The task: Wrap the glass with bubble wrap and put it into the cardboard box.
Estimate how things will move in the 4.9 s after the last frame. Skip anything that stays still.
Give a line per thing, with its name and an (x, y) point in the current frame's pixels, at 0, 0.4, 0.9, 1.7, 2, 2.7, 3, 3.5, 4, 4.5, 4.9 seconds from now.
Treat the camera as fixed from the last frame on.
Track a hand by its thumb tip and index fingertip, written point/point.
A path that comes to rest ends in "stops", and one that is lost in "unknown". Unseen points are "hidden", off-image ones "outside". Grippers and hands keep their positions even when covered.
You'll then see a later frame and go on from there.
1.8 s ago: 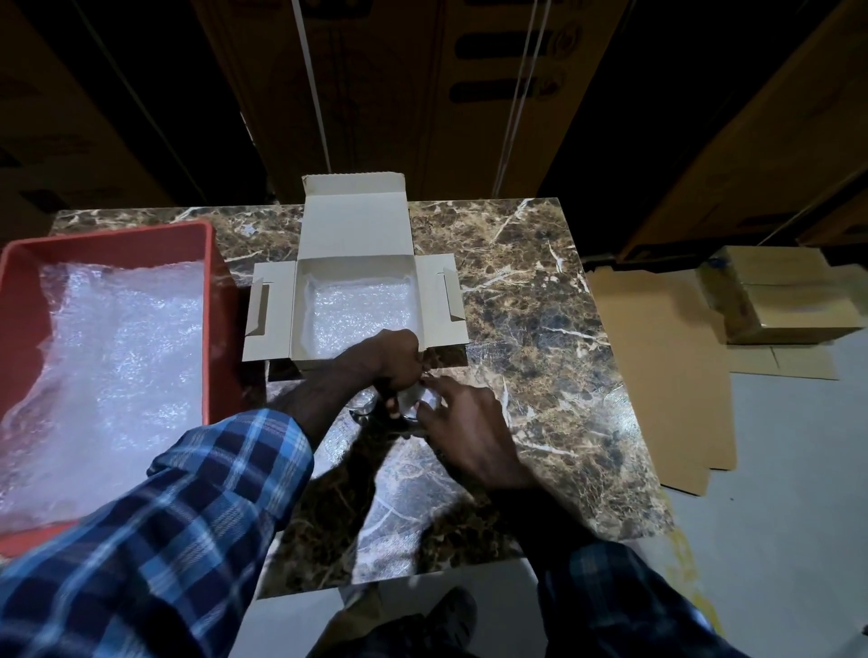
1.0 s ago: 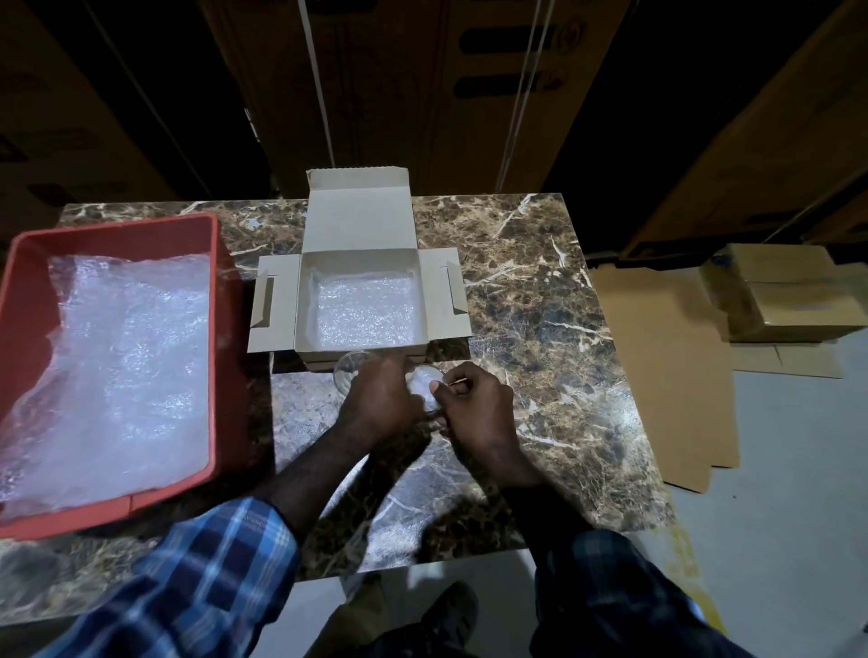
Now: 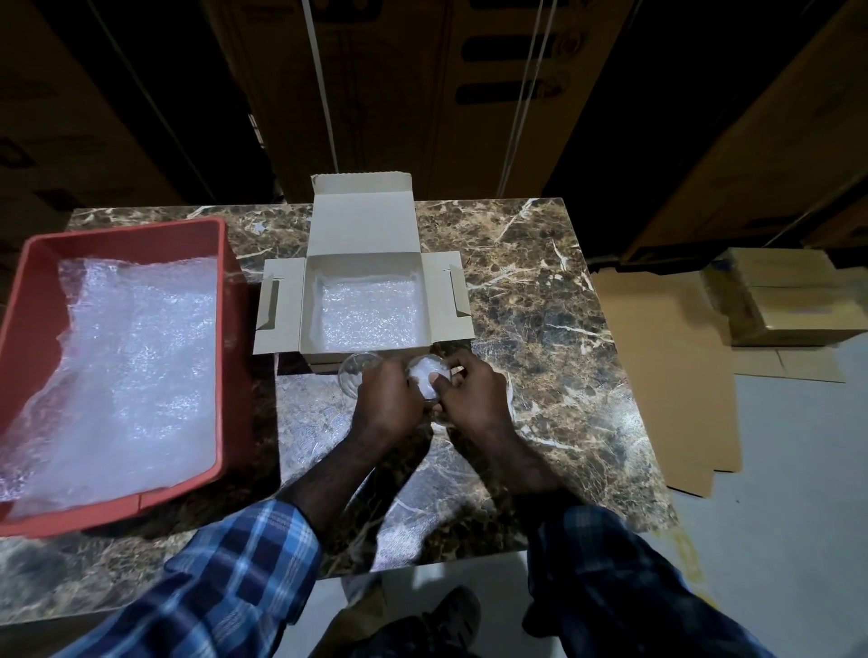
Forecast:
clear drinking glass: (429, 383) (427, 376) (420, 378) (412, 379) (420, 379) (420, 377) (438, 347) (389, 327) stops
small wad of bubble wrap: (429, 374) (426, 368) (420, 372) (411, 372) (420, 371) (418, 370) (438, 337) hidden hidden hidden hidden
left hand: (408, 375)/(414, 372) (400, 371)/(406, 350) (243, 414)/(245, 393) (200, 413)/(200, 385) (185, 373)/(193, 355) (369, 470)/(342, 421) (367, 456)/(343, 414) (367, 456)/(341, 413) (371, 470)/(341, 421) (368, 452)/(340, 414) (349, 458)/(348, 435)
right hand: (434, 375)/(440, 370) (445, 366)/(449, 354) (418, 386)/(437, 361) (400, 386)/(425, 362) (405, 406)/(441, 355) (394, 392)/(425, 357) (411, 357)/(457, 316) (368, 300)/(400, 303) (369, 303)/(400, 302) (385, 290)/(404, 285) (333, 294)/(347, 292)

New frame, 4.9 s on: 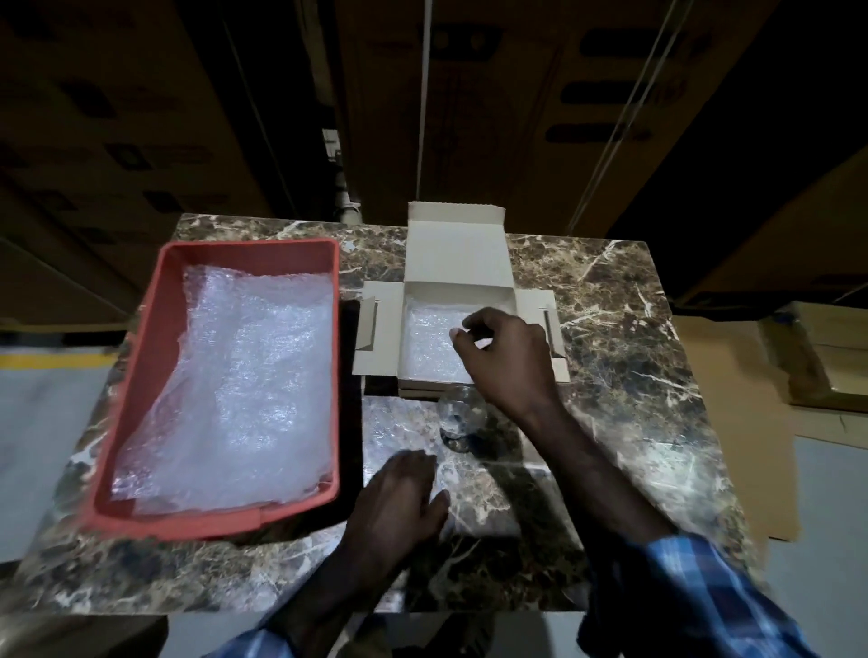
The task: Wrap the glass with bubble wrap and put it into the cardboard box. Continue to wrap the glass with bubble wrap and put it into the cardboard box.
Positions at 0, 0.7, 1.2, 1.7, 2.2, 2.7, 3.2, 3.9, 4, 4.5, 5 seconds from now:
bubble wrap sheet: (244, 387) (257, 375) (257, 374) (225, 413) (281, 312) (663, 239) (672, 461) (689, 415) (711, 377) (681, 454) (607, 537)
left hand: (447, 493)/(437, 466) (228, 469)/(232, 416) (215, 454)/(218, 433) (191, 374)/(199, 375) (162, 259)/(189, 242) (587, 190)/(606, 185) (567, 472)/(622, 488) (632, 321)/(653, 329) (650, 293)/(669, 300) (597, 501)/(616, 508) (521, 548)/(524, 561)
right hand: (455, 329)/(463, 327) (272, 466)/(263, 450) (271, 459)/(268, 463) (209, 358)/(243, 348) (395, 273)/(365, 269) outside/(864, 193) (788, 523)/(773, 482) (827, 390)/(819, 394) outside/(845, 359) (782, 522)/(781, 528) (695, 550)/(712, 584)

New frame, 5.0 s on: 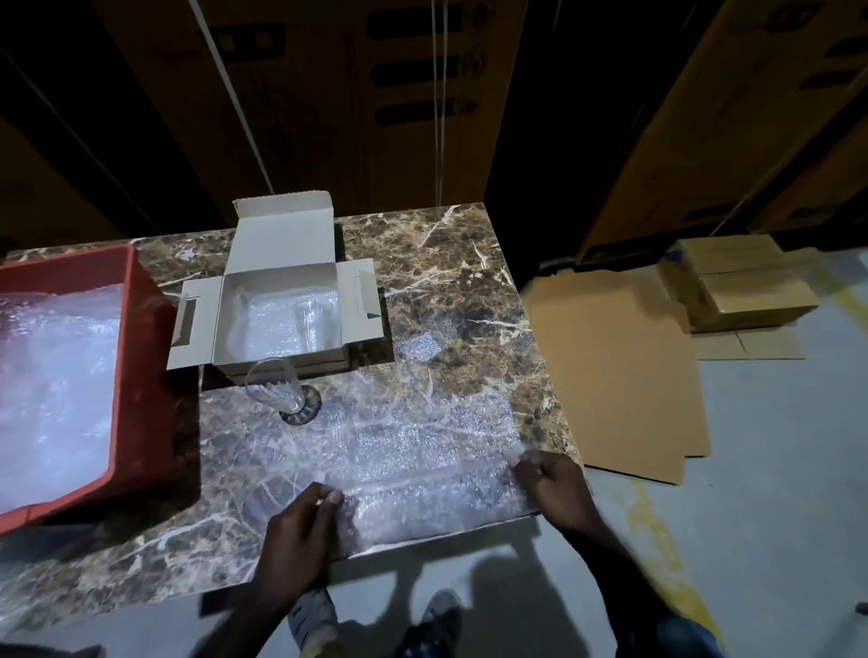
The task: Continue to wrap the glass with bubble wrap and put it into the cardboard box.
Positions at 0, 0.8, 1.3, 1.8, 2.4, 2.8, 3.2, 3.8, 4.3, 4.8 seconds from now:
bubble wrap sheet: (423, 468) (416, 451) (415, 449) (420, 444) (417, 444) (415, 448) (416, 446) (417, 447) (406, 447) (364, 450)
left hand: (339, 494)/(340, 505) (335, 424)/(331, 434) (336, 429)/(310, 420) (393, 462)/(384, 428) (396, 469)/(380, 426) (358, 485)/(334, 438) (399, 518)/(389, 464) (407, 522)/(416, 483) (400, 515)/(405, 469) (331, 444)/(336, 469)
right hand: (512, 463)/(520, 488) (492, 404)/(499, 413) (490, 400)/(508, 397) (405, 456)/(418, 418) (420, 450)/(439, 410) (469, 452)/(494, 416) (460, 494)/(462, 457) (518, 482)/(512, 473) (468, 459)/(471, 449) (372, 503)/(346, 473)

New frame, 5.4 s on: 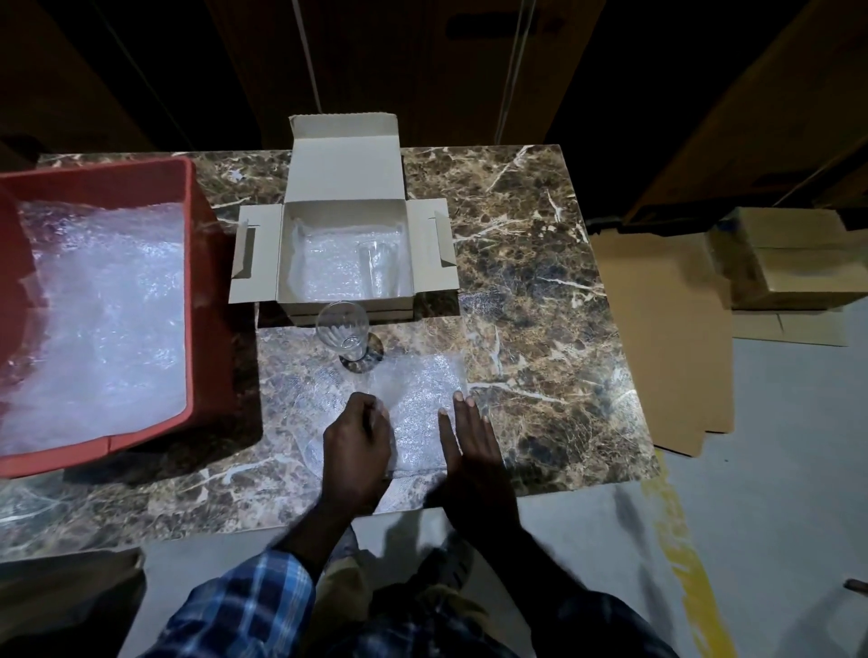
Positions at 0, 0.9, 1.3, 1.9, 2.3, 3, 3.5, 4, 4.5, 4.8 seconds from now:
left hand: (377, 409)/(378, 412) (408, 432)/(400, 385) (405, 436)/(393, 387) (413, 484)/(409, 436) (386, 460)/(392, 442) (378, 387)/(364, 415) (378, 379)/(366, 381) (403, 418)/(395, 380) (406, 413)/(401, 374) (409, 431)/(409, 403)
right hand: (425, 519)/(443, 418) (429, 414)/(445, 374) (436, 424)/(448, 380) (455, 460)/(449, 456) (461, 479)/(460, 444) (462, 376)/(474, 395) (458, 373)/(467, 363) (422, 410)/(426, 374) (453, 397)/(482, 382) (450, 404)/(475, 402)

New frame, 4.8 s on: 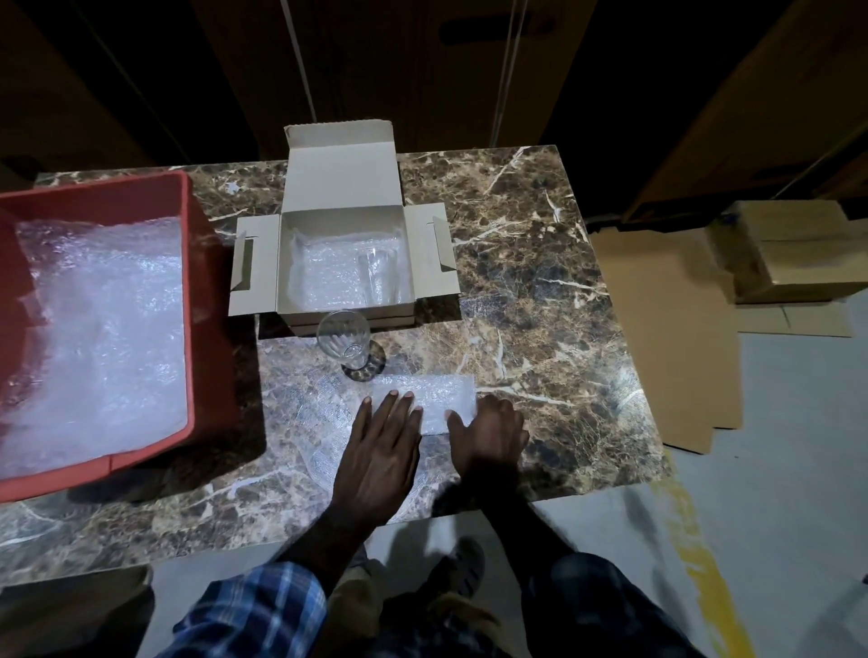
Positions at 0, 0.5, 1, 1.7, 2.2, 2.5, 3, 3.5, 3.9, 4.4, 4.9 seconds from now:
bubble wrap sheet: (426, 403) (422, 400) (401, 398) (398, 401) (400, 398) (403, 403) (402, 396) (401, 394) (402, 395) (398, 402) (397, 407)
left hand: (415, 439)/(414, 411) (408, 434)/(417, 409) (374, 401)/(382, 396) (370, 427)/(377, 400) (387, 447)/(394, 404) (392, 441)/(389, 403) (389, 401)/(394, 396) (384, 385)/(379, 405) (382, 391)/(375, 397) (382, 404)/(380, 398) (384, 413)/(382, 392)
right hand: (455, 411)/(480, 407) (441, 403)/(453, 381) (417, 417)/(405, 413) (424, 438)/(414, 405) (424, 426)/(413, 404) (427, 420)/(415, 407) (416, 417)/(419, 407) (413, 383)/(431, 390) (420, 390)/(428, 382) (410, 402)/(420, 401) (407, 419)/(412, 400)

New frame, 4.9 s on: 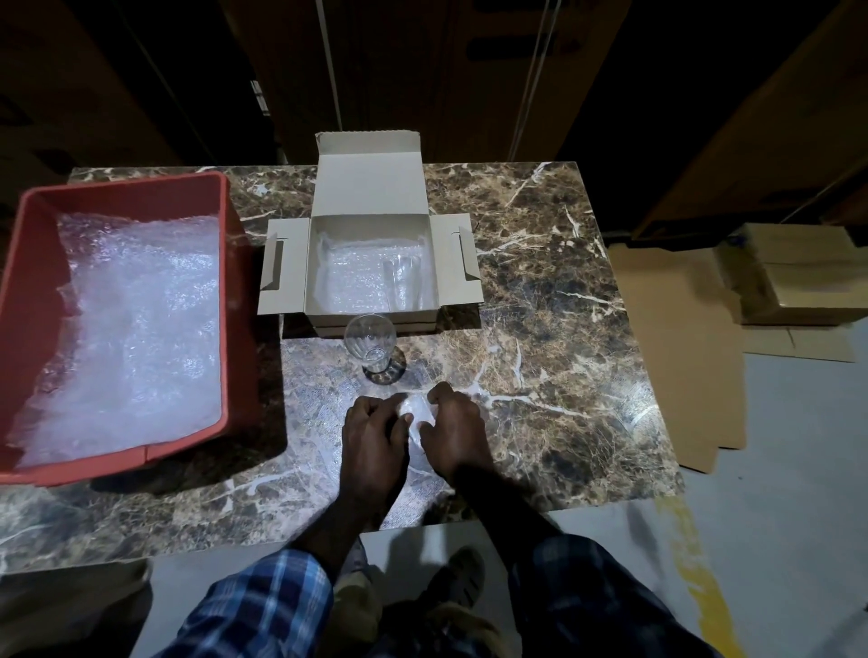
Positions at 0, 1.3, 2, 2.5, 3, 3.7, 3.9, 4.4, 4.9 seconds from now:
bubble wrap sheet: (416, 411) (419, 423) (377, 329) (360, 344) (368, 343) (370, 340) (362, 343) (366, 341) (371, 338)
left hand: (404, 416)/(402, 396) (404, 422)/(415, 416) (362, 362)/(339, 327) (373, 364)/(357, 318) (374, 359)/(355, 309) (377, 363)/(362, 310) (377, 363)/(360, 311) (379, 363)/(355, 312) (373, 361)/(348, 308)
right hand: (426, 423)/(431, 405) (420, 432)/(416, 417) (384, 330)/(377, 309) (370, 328)/(362, 328) (383, 344)/(366, 327) (379, 347)/(379, 341) (367, 343)/(366, 335) (377, 338)/(369, 341) (399, 333)/(385, 312)

